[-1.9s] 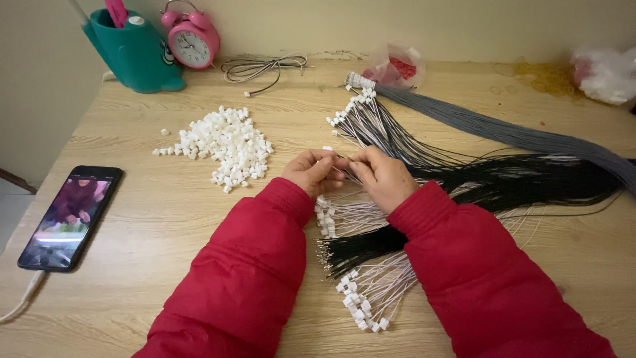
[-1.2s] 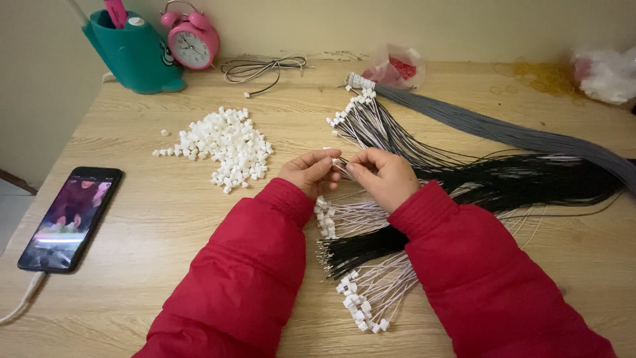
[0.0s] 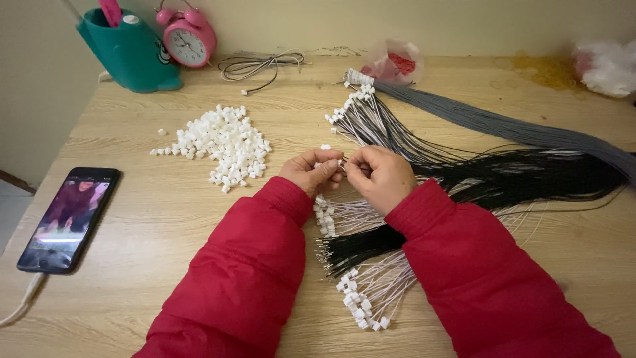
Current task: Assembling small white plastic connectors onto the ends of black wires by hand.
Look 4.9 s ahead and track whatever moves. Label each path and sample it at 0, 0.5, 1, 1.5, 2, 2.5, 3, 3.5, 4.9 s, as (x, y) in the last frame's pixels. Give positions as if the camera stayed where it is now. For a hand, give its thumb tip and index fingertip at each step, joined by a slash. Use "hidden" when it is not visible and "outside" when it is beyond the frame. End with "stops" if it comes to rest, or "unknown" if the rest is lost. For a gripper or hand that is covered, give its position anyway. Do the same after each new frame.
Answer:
bunch of wires with white connectors: (343, 166) (353, 169) (360, 173) (360, 173) (354, 168) (355, 170) (351, 166) (351, 164) (345, 166)
small bunch of black wires: hidden hidden hidden hidden (337, 208) (337, 223) (339, 189) (338, 185) (360, 160)
right hand: (348, 166)/(351, 168) (360, 160)/(358, 158) (345, 244)/(350, 238) (342, 244)/(347, 236) (344, 212)/(348, 212) (347, 222)/(341, 223) (349, 199)/(350, 206) (347, 188)/(346, 192) (351, 164)/(353, 159)

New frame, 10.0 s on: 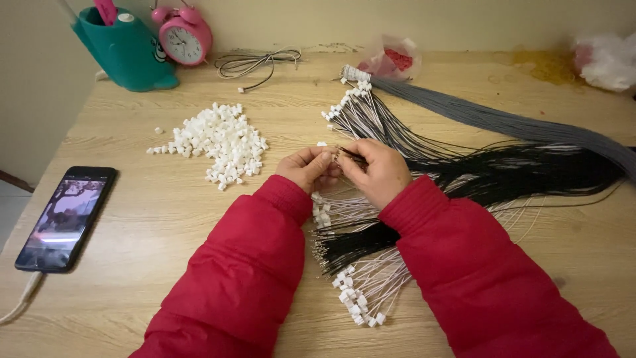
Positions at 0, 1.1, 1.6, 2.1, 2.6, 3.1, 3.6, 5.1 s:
small bunch of black wires: (353, 156) (336, 183) (342, 174) (351, 158) (344, 155) (341, 157) (347, 154) (351, 159)
bunch of white wires with white connectors: hidden hidden (332, 179) (341, 161) (342, 168) (343, 169) (341, 167) (337, 166)
left hand: (329, 154)/(332, 152) (323, 152)/(323, 141) (315, 149)/(316, 139) (326, 151)/(326, 148) (331, 161)/(335, 152) (332, 159)/(333, 155) (328, 159)/(331, 146) (328, 159)/(332, 153)
right hand: (339, 157)/(342, 155) (342, 191)/(340, 186) (346, 180)/(358, 179) (351, 169)/(361, 169) (347, 157)/(348, 165) (348, 159)/(348, 169) (348, 159)/(347, 157) (346, 162)/(350, 166)

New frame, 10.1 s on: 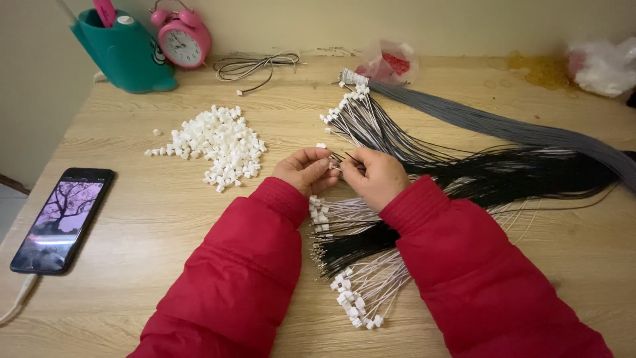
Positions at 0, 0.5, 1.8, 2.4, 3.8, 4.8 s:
small bunch of black wires: (353, 161) (351, 163) (342, 189) (348, 183) (348, 167) (342, 165)
left hand: (327, 163)/(327, 154) (328, 162)/(326, 155) (329, 161)/(328, 150) (321, 150)/(330, 150) (325, 162)/(328, 153) (328, 164)/(330, 156)
right hand: (344, 165)/(351, 171) (340, 167)/(346, 170) (340, 196)/(338, 193) (342, 192)/(346, 187) (345, 176)/(347, 169) (347, 171)/(344, 171)

